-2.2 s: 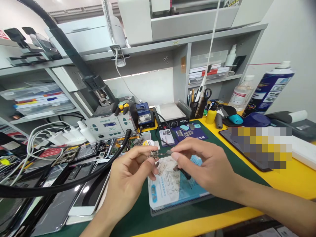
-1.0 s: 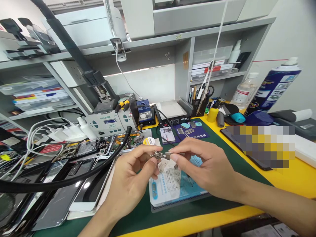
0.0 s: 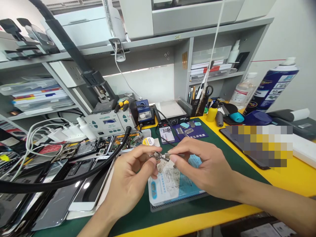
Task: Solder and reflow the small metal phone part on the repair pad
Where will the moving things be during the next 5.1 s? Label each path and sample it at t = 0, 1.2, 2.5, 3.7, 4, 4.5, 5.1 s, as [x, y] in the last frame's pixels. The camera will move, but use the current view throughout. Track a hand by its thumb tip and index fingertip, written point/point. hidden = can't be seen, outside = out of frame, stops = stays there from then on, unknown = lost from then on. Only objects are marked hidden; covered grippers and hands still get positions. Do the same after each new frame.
small metal phone part with flex tab: [157, 157] [157, 156] [173, 139] [170, 148] stops
flat metal razor blade: [166, 157] [167, 157] [185, 135] [175, 149] [174, 150] [174, 149] [176, 151]
left hand: [155, 157]/[160, 149] [154, 157]/[160, 149] [174, 134]/[180, 132] [168, 144]/[180, 141] [167, 144]/[179, 142] [167, 145]/[180, 141] [170, 146]/[181, 144]
right hand: [174, 158]/[170, 160] [174, 158]/[169, 159] [191, 129]/[183, 131] [180, 152]/[173, 157] stops

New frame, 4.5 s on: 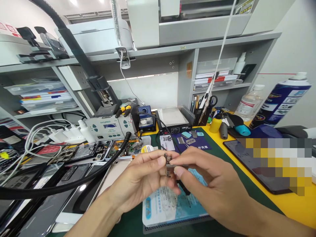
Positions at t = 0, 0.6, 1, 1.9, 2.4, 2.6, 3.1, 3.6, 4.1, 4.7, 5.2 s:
flat metal razor blade: [172, 166] [175, 168] [176, 170] [174, 171] [176, 172] [176, 172] [175, 175] [174, 173] [171, 173] [169, 177] [169, 177]
left hand: [165, 159]/[179, 157] [169, 162]/[180, 160] [169, 163]/[182, 162] [167, 163]/[181, 163] [167, 162]/[180, 159] [167, 162]/[179, 160] [164, 159]/[177, 157] [163, 158]/[174, 155] [161, 156]/[172, 151] stops
right hand: [179, 170]/[170, 174] [180, 172]/[173, 173] [181, 173]/[173, 177] [182, 175]/[171, 175] [185, 175]/[175, 173] [185, 176]/[175, 174] [188, 178]/[178, 178] [187, 177]/[177, 180] [188, 178]/[173, 181] [187, 181]/[171, 182] [188, 181]/[172, 182]

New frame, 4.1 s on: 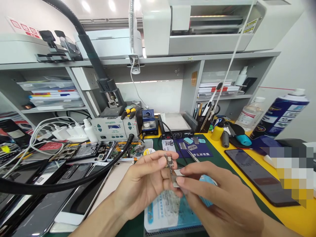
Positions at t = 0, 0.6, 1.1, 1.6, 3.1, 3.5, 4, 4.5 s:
right hand: [193, 183]/[179, 185] [193, 186]/[178, 186] [194, 186]/[179, 186] [194, 185]/[181, 185] [193, 187]/[180, 188] [193, 186]/[180, 187] [193, 188]/[180, 188] [190, 176]/[181, 173]

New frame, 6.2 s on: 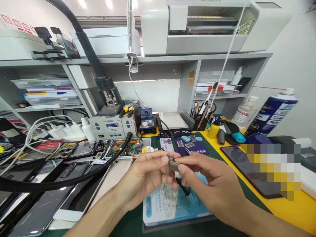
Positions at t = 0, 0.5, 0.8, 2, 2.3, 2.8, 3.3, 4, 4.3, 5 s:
right hand: [181, 168]/[173, 165] [182, 169]/[174, 167] [181, 169]/[173, 168] [183, 166]/[175, 167] [184, 167]/[178, 167] [185, 165]/[179, 165] [185, 166]/[178, 164] [184, 167]/[177, 167] [185, 167]/[177, 167] [184, 169]/[178, 170]

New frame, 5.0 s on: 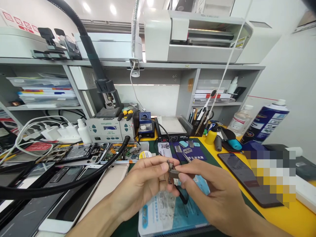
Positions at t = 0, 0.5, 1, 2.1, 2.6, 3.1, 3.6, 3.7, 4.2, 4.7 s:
small metal phone part with flex tab: [171, 171] [171, 171] [168, 168] [166, 171] [163, 180] [171, 177] stops
flat metal razor blade: [174, 174] [174, 174] [178, 167] hidden hidden hidden [188, 152] stops
left hand: [170, 164]/[180, 164] [169, 164]/[179, 165] [167, 161]/[176, 159] [174, 170]/[168, 168] [170, 181]/[167, 184] [168, 182]/[169, 182] [166, 180]/[170, 176] [166, 180]/[170, 176] [164, 179]/[169, 176] [163, 184]/[170, 181]
right hand: [183, 176]/[177, 178] [183, 176]/[177, 178] [189, 169]/[181, 166] [188, 149]/[188, 143] [189, 146]/[190, 142] [186, 146]/[187, 143] [195, 135]/[194, 135] [201, 131]/[200, 131] unknown

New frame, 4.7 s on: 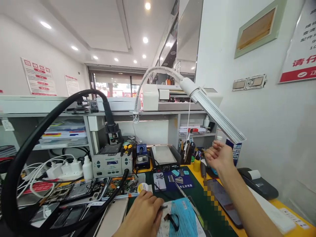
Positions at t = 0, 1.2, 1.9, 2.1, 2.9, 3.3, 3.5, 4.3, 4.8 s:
solder wire spool with blue label: hidden hidden hidden hidden [163, 190] [163, 190] [162, 187] [157, 184] [158, 184]
left hand: [158, 212]/[164, 209] [154, 195]/[159, 195] [151, 195]/[156, 189] [152, 193]/[157, 185] [155, 193]/[159, 182] [156, 194]/[160, 183] [154, 193]/[158, 182] stops

